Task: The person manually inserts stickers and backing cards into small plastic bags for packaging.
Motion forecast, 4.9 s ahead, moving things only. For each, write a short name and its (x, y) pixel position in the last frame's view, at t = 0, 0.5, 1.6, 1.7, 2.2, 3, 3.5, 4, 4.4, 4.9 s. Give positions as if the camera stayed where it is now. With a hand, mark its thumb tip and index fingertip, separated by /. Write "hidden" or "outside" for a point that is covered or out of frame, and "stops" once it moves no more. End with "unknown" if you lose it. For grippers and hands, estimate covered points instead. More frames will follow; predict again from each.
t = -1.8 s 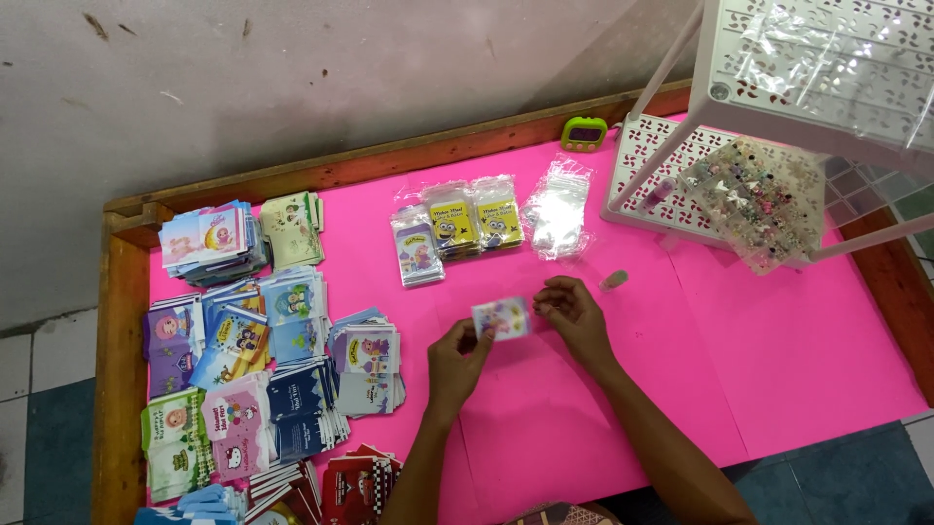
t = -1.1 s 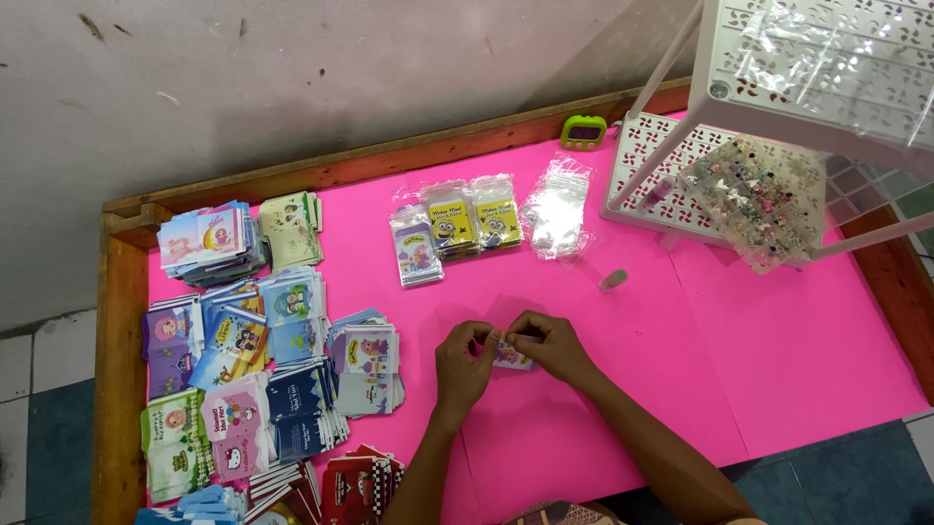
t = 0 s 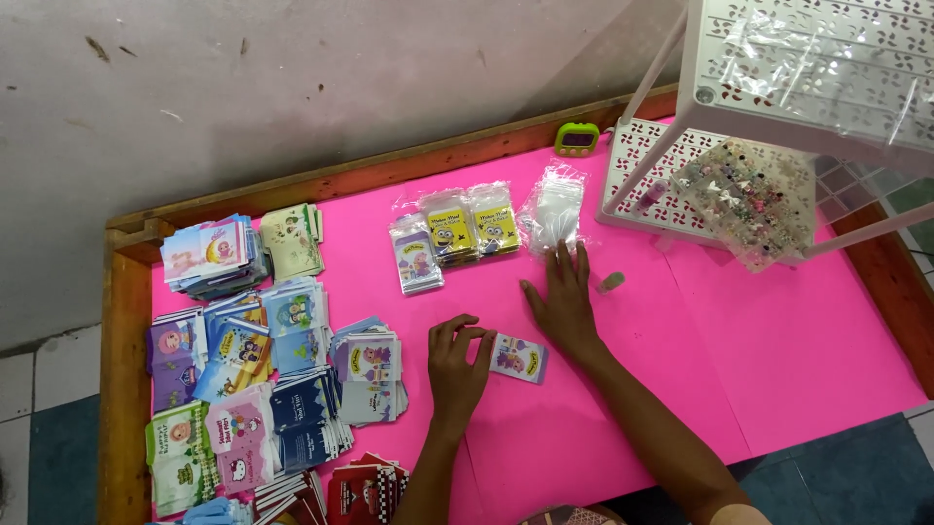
folded purple cartoon card: (518, 357) (518, 357) (518, 349) (517, 345) (517, 341) (514, 348) (517, 345) (502, 330) (505, 330) (512, 327)
small clear plastic bag: (558, 219) (490, 304) (454, 315) (458, 314) (466, 315) (468, 319) (474, 320) (485, 325) (496, 328) (502, 328)
left hand: (491, 331)/(486, 335) (476, 324)/(469, 311) (452, 319)/(451, 321) (453, 320)/(454, 323) (465, 322)/(465, 323) (483, 328)/(481, 324) (490, 333)/(487, 328) (489, 332)/(477, 318) (507, 339)/(492, 322) (492, 337)/(486, 336)
right hand: (523, 281)/(548, 254) (490, 357)/(487, 312) (516, 352)/(516, 335) (514, 349)/(518, 335) (516, 343)/(521, 328) (516, 350)/(518, 335) (520, 351)/(518, 332) stops

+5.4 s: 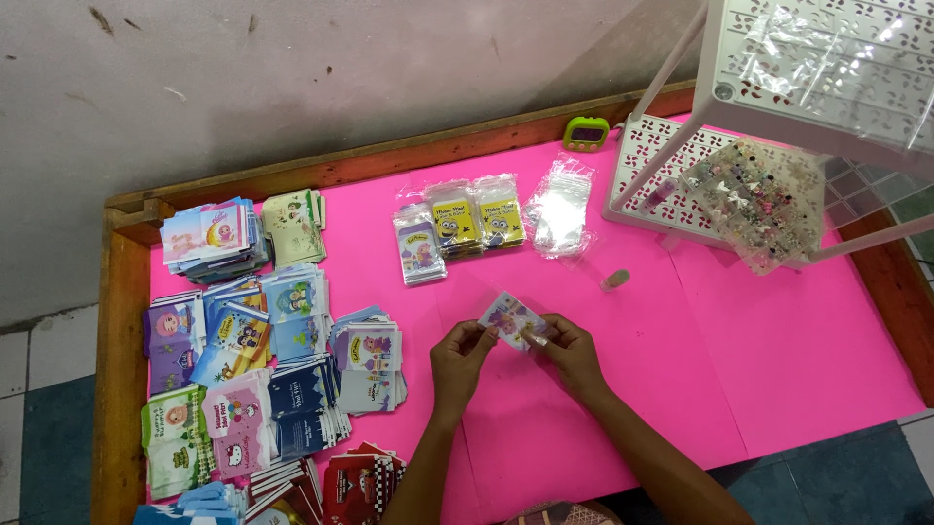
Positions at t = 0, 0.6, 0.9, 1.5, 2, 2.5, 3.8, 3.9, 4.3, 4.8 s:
folded purple cartoon card: (511, 321) (511, 319) (509, 322) (492, 317) (512, 334) (515, 329) (506, 324) (506, 322) (511, 310) (513, 310)
small clear plastic bag: (511, 321) (515, 321) (517, 325) (495, 312) (512, 327) (515, 322) (505, 317) (505, 315) (511, 303) (512, 300)
left hand: (494, 329)/(491, 331) (494, 331)/(491, 331) (485, 328)/(483, 324) (481, 332)/(477, 321) (524, 355)/(509, 339) (510, 342)/(507, 332) (502, 335)/(498, 331) (504, 337)/(496, 326) (497, 330)/(491, 314) (505, 332)/(492, 313)
right hand: (528, 338)/(530, 328) (527, 336)/(534, 324) (527, 333)/(536, 326) (560, 307)/(533, 311) (527, 335)/(529, 335) (523, 333)/(526, 330) (522, 346)/(525, 331) (524, 344)/(526, 330) (532, 332)/(527, 321) (516, 343)/(520, 322)

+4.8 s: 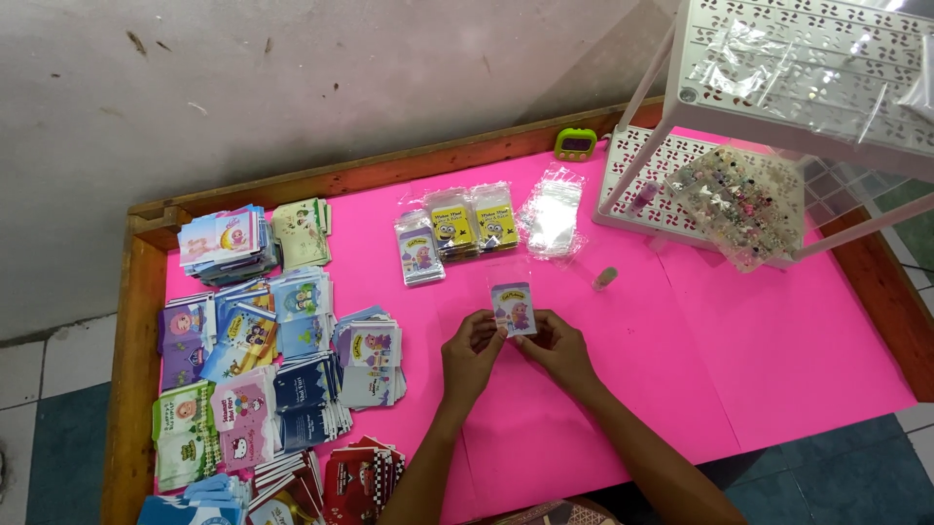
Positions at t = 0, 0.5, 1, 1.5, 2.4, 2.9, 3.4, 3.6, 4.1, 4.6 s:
folded purple cartoon card: (512, 309) (519, 344) (519, 374) (522, 343) (516, 314) (521, 321) (510, 368) (493, 360) (504, 331) (516, 352)
small clear plastic bag: (511, 300) (519, 336) (519, 364) (522, 334) (515, 305) (520, 314) (507, 362) (488, 352) (504, 326) (520, 344)
left hand: (504, 330)/(492, 313) (516, 344)/(505, 324) (516, 340)/(514, 341) (511, 337)/(510, 337) (503, 333)/(501, 330) (510, 342)/(505, 338) (514, 338)/(509, 337) (492, 326)/(489, 327) (507, 336)/(491, 321) (510, 356)/(508, 351)
right hand: (515, 341)/(519, 322) (526, 325)/(523, 324) (541, 312)/(530, 333) (526, 323)/(526, 324) (524, 340)/(528, 323) (543, 322)/(534, 308) (520, 350)/(513, 360) (515, 357)/(514, 367) (517, 337)/(517, 335) (565, 300)/(552, 310)

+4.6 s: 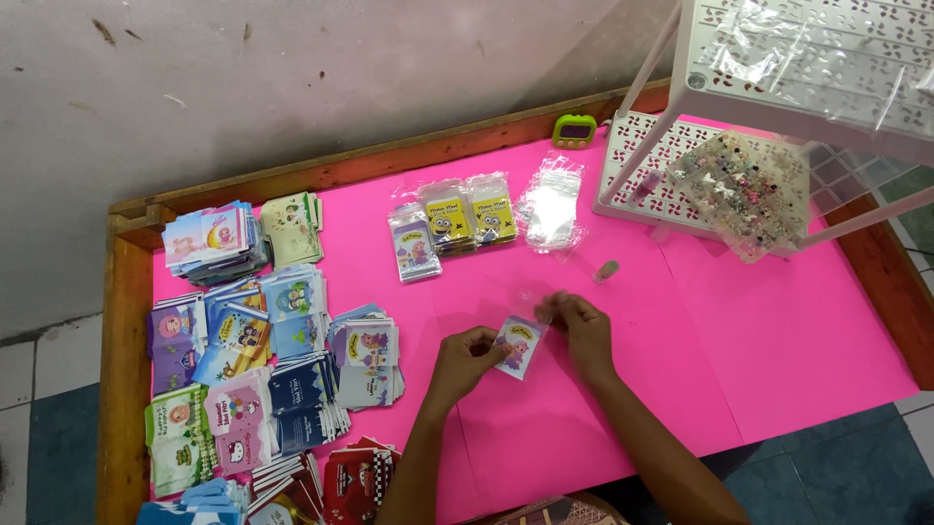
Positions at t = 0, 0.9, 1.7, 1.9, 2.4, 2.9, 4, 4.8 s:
folded purple cartoon card: (515, 347) (504, 341) (393, 272) (384, 267) (408, 257) stops
small clear plastic bag: (520, 338) (508, 333) (391, 265) (381, 260) (407, 249) stops
unfolded cartoon card with white back: (368, 365) (368, 365) (368, 365) (368, 365) (368, 365) (367, 341) (424, 327) (498, 354)
left hand: (509, 351)/(507, 345) (497, 347)/(495, 342) (387, 283)/(383, 280) (386, 278)/(371, 268) (412, 263)/(391, 257) (393, 349)/(370, 346) (399, 340)/(398, 340) (483, 348)/(460, 319)
right hand: (564, 292)/(551, 303) (548, 308)/(556, 279) (517, 330)/(515, 319) (511, 340)/(510, 328) (511, 340)/(510, 328) (514, 345)/(515, 330) (512, 341)/(511, 329) (588, 294)/(626, 299)

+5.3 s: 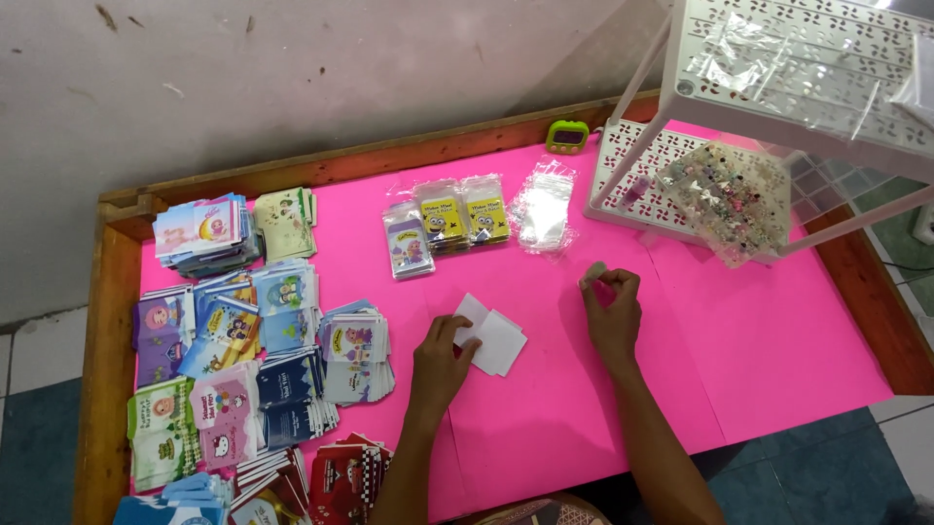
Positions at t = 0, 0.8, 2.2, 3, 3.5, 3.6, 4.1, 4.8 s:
glue stick: (594, 274) (498, 312) (494, 310) (513, 346) (505, 313) (500, 311) (504, 356) (497, 311)
right hand: (583, 282)/(609, 277) (494, 319)/(495, 311) (489, 317)/(488, 305) (512, 356)/(508, 344) (501, 322)/(499, 308) (497, 320)/(494, 307) (503, 366)/(499, 354) (494, 320)/(491, 305)

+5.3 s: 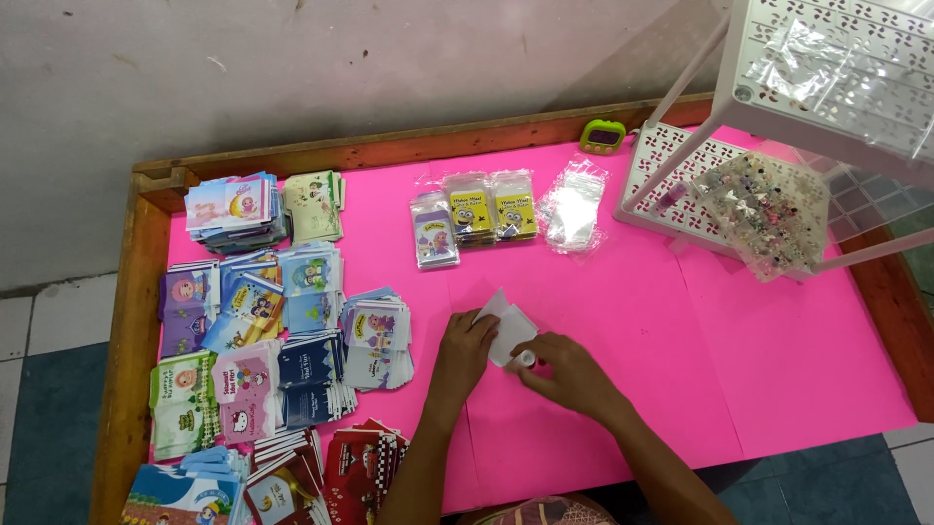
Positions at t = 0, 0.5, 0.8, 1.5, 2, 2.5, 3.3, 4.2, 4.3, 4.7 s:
glue stick: (522, 360) (532, 344) (524, 308) (550, 326) (538, 337) (525, 308) (533, 314) (528, 355) (543, 332) (621, 281)
right hand: (522, 370)/(518, 356) (533, 356)/(531, 342) (523, 319)/(520, 305) (545, 337)/(546, 323) (535, 349)/(535, 336) (525, 318)/(522, 303) (532, 322)/(529, 309) (526, 364)/(520, 348) (547, 343)/(543, 322) (620, 287)/(622, 275)

